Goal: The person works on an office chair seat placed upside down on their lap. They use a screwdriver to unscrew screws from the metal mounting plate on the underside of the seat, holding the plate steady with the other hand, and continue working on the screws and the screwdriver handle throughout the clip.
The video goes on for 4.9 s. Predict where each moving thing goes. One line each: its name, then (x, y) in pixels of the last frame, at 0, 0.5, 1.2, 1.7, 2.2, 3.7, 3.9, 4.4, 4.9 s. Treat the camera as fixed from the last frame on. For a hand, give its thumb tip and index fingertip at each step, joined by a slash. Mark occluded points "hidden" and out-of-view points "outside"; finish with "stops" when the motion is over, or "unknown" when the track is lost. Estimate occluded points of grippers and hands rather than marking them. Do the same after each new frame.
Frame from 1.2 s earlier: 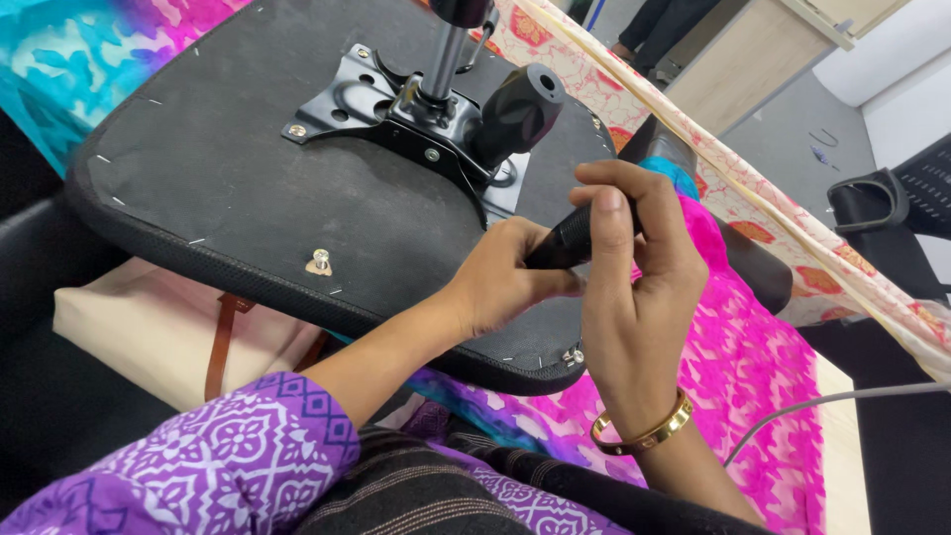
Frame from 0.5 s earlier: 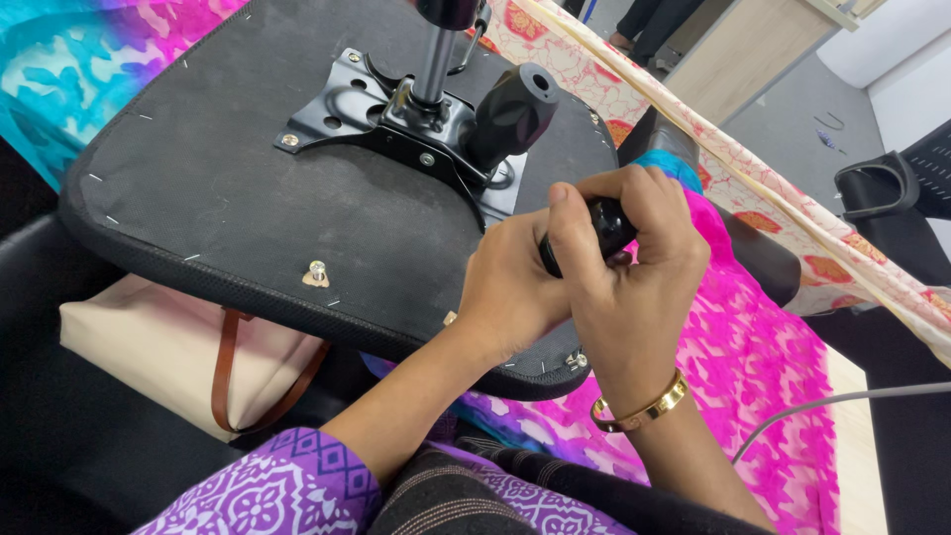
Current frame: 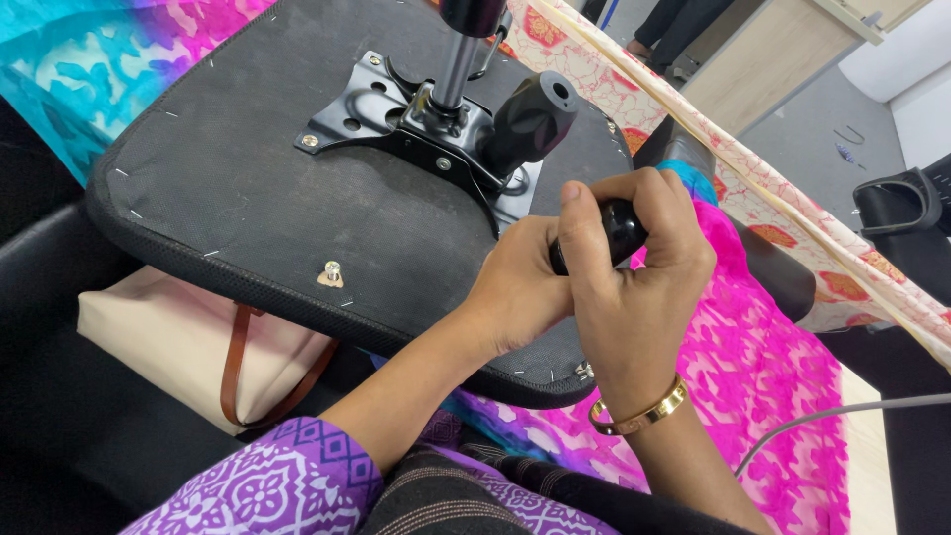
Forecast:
black-handled screwdriver: (585, 244) (578, 239) (576, 252) (545, 262) (568, 258) (564, 262) stops
left hand: (614, 276)/(581, 287) (607, 285)/(593, 266) (611, 285)/(583, 250) (586, 289)/(557, 294) (605, 297)/(579, 288) (597, 309)/(577, 295) (595, 313)/(575, 300) (588, 310)/(570, 301) (587, 311)/(571, 298)
right hand: (574, 188)/(596, 219) (564, 183)/(564, 210) (617, 83)/(611, 182) (556, 113)/(541, 182) (569, 131)/(570, 200) (600, 109)/(579, 188) (599, 116)/(580, 191) (610, 113)/(583, 191) (603, 117)/(579, 192)

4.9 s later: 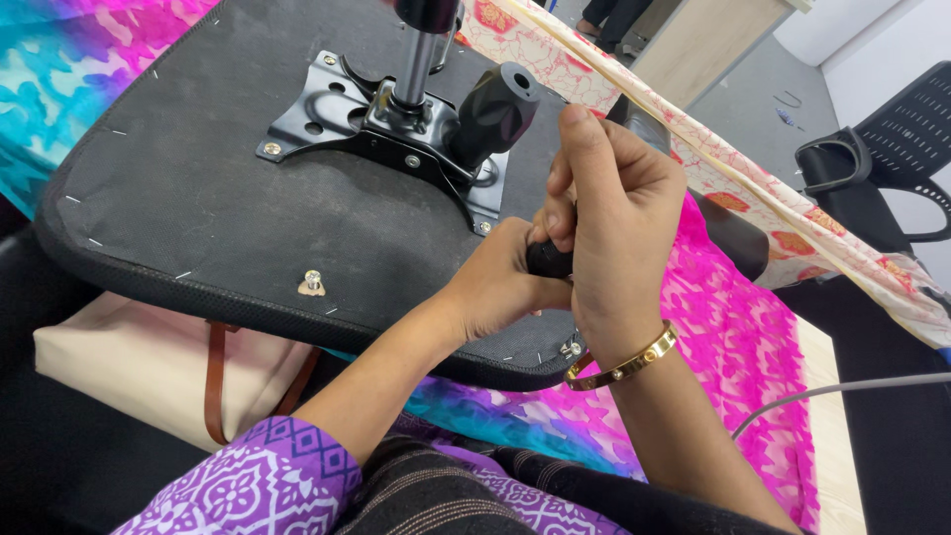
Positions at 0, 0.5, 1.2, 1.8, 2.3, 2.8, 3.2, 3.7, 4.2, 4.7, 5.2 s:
black-handled screwdriver: (548, 259) (545, 262) (542, 262) (536, 270) (516, 271) (516, 267) (590, 272) (563, 257) (549, 247) stops
left hand: (579, 301)/(562, 289) (577, 303)/(559, 289) (571, 302)/(555, 288) (556, 294)/(550, 260) (553, 303)/(530, 310) (549, 298)/(542, 295) (571, 331)/(562, 321) (576, 289)/(553, 274) (565, 284)/(538, 306) (568, 290)/(552, 302) (563, 299)/(557, 301)
right hand: (584, 112)/(565, 188) (575, 111)/(554, 190) (573, 114)/(551, 191) (590, 118)/(560, 191) (536, 145)/(525, 212) (531, 133)/(525, 202) (583, 192)/(596, 290) (624, 118)/(593, 196) (593, 113)/(553, 191) stops

